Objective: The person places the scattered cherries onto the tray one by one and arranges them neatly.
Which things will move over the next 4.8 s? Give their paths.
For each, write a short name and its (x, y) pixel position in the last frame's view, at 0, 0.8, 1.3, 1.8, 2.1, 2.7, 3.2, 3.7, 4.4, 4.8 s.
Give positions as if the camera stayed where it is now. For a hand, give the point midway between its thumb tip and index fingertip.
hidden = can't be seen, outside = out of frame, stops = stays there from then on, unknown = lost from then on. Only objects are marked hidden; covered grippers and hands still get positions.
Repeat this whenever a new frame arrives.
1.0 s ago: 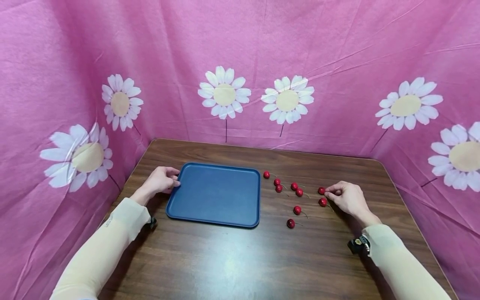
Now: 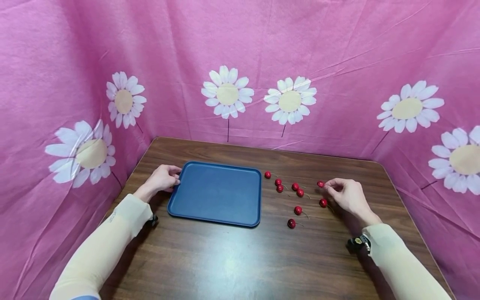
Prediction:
red cherry with stem: (320, 184) (288, 169) (257, 166) (235, 167) (220, 167) (203, 172) (195, 173) stops
right hand: (333, 188) (300, 171) (267, 168) (244, 169) (229, 169) (209, 173) (202, 174) (199, 175) (201, 173) (204, 169)

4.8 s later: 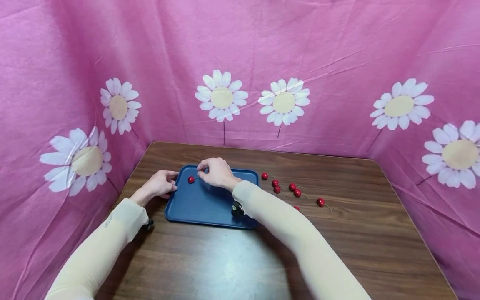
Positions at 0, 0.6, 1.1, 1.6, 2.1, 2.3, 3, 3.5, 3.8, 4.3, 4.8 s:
red cherry with stem: (320, 202) (320, 202) (320, 202) (320, 202) (320, 202) (320, 202) (320, 202) (319, 201) (317, 202) (318, 197) (312, 186)
right hand: (200, 172) (228, 175) (270, 176) (306, 186) (329, 201) (331, 207) (330, 204) (328, 206) (328, 205) (329, 200) (323, 189)

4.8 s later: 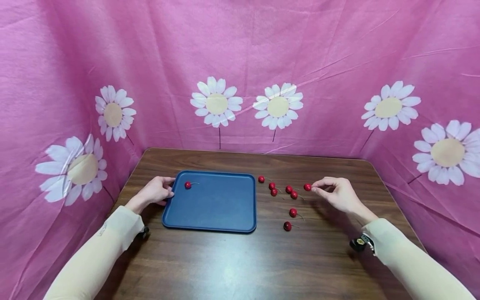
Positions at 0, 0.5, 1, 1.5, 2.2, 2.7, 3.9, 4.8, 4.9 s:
red cherry with stem: (307, 187) (291, 182) (266, 177) (241, 175) (219, 179) (211, 185) stops
right hand: (318, 190) (302, 185) (275, 180) (250, 176) (226, 181) (217, 186) (213, 188) (232, 184) (241, 184)

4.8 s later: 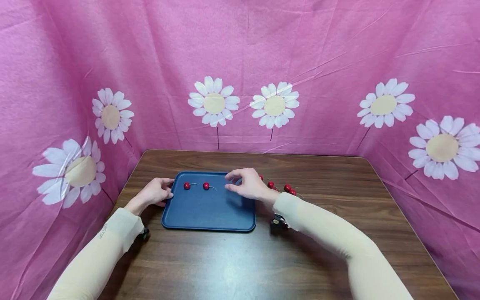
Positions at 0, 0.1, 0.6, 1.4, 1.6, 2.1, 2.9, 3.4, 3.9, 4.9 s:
red cherry with stem: (293, 193) (293, 193) (293, 193) (293, 193) (293, 193) (292, 193) (291, 190) (282, 185) (262, 181) (233, 183)
right hand: (230, 184) (239, 184) (284, 178) (305, 194) (304, 195) (303, 196) (301, 192) (292, 188) (271, 184) (239, 185)

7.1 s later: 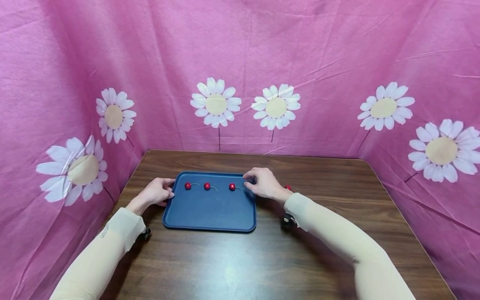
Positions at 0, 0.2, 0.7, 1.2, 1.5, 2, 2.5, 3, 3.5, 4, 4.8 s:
red cherry with stem: (292, 212) (292, 212) (292, 212) (292, 212) (292, 212) (292, 212) (291, 211) (289, 207) (282, 199) (268, 192) (234, 190)
right hand: (248, 183) (255, 181) (279, 182) (297, 197) (302, 208) (303, 215) (301, 214) (300, 210) (293, 203) (278, 195) (242, 192)

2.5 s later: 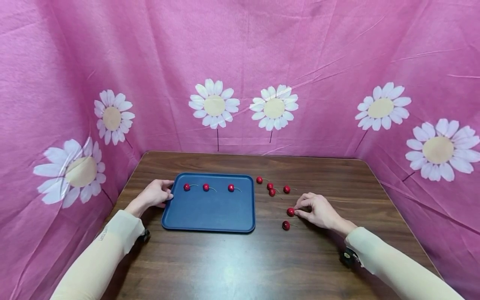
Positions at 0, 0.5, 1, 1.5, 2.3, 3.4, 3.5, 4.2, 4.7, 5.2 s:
red cherry with stem: (290, 212) (288, 207) (281, 199) (267, 192) (233, 191) (196, 193) (193, 195) (184, 199) stops
right hand: (300, 214) (299, 210) (291, 203) (277, 196) (241, 193) (203, 195) (200, 196) (190, 201) stops

